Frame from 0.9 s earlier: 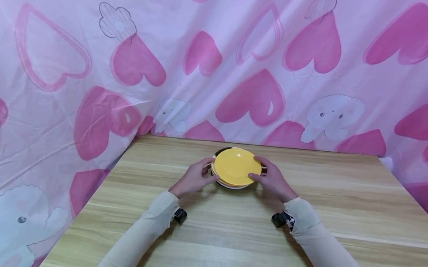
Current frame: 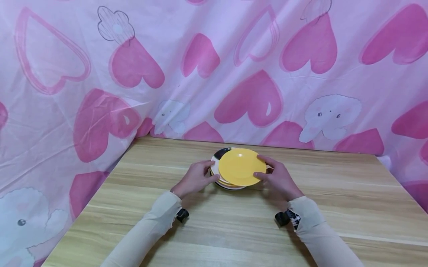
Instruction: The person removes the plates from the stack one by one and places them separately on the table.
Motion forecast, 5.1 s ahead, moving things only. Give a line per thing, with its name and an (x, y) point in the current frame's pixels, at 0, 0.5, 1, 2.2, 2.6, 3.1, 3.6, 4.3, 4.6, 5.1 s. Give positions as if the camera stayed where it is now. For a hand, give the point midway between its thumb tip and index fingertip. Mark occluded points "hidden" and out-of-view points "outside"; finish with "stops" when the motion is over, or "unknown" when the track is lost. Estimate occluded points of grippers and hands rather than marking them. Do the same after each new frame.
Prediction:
yellow plate: (242, 167) (250, 165) (260, 163) (275, 158) (273, 159) (273, 160) stops
right hand: (257, 165) (266, 163) (275, 161) (290, 158) (288, 159) (286, 160) (286, 164) stops

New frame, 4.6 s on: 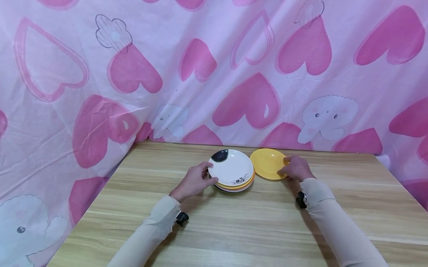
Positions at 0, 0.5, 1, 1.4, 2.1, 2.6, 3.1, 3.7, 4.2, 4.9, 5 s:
white plate with black pattern: (231, 167) (231, 167) (231, 167) (231, 167) (234, 168) (237, 170) (239, 171) (239, 170) (241, 170) (246, 167) (247, 167)
right hand: (284, 167) (284, 168) (285, 167) (282, 161) (255, 159) (252, 163) (252, 167) (254, 167) (256, 167) (261, 165) (262, 164)

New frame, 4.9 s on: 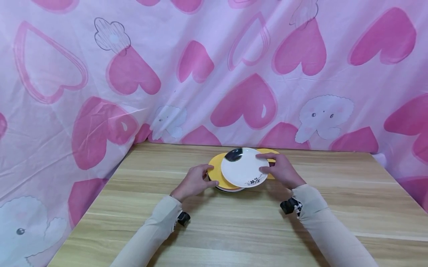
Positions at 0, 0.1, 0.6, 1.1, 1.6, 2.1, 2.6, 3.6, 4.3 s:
white plate with black pattern: (245, 167) (245, 167) (249, 166) (255, 166) (262, 167) (272, 168) (277, 167) (290, 168) (296, 167)
right hand: (259, 164) (260, 164) (264, 163) (269, 163) (277, 163) (286, 165) (292, 165) (306, 167) (313, 168)

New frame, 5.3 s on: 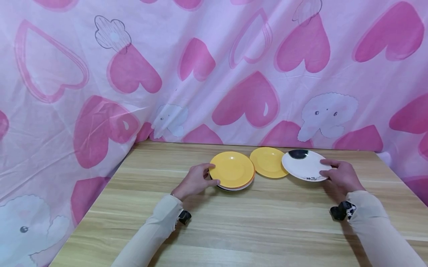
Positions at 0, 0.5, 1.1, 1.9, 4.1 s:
white plate with black pattern: (306, 165) (310, 165) (314, 164) stops
right hand: (325, 168) (329, 168) (334, 169) (336, 169) (333, 174)

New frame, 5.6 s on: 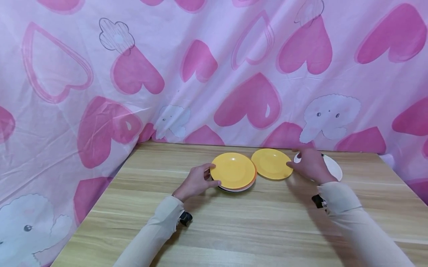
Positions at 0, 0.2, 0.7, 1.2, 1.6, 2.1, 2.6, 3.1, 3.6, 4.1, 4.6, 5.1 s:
yellow plate: (233, 171) (233, 171) (233, 171) (234, 171) (236, 173) (239, 174) (240, 175) (241, 174) (243, 173) (244, 171) (250, 170) (255, 169)
right hand: (291, 159) (282, 161) (261, 168) (256, 171) (256, 171) (256, 172) (256, 172) (257, 171) (258, 169) (260, 168) (266, 167) (272, 166)

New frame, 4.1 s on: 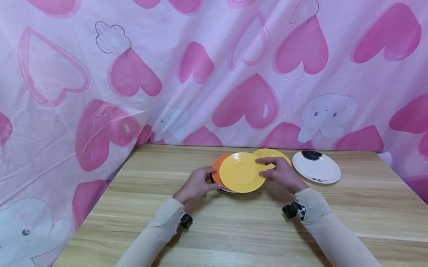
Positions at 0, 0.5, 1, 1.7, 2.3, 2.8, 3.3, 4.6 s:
yellow plate: (243, 172) (248, 171) (253, 169) (257, 169) (260, 169) (267, 169) (273, 168) (295, 164)
right hand: (259, 168) (264, 167) (270, 166) (274, 166) (277, 166) (285, 166) (291, 167) (314, 164)

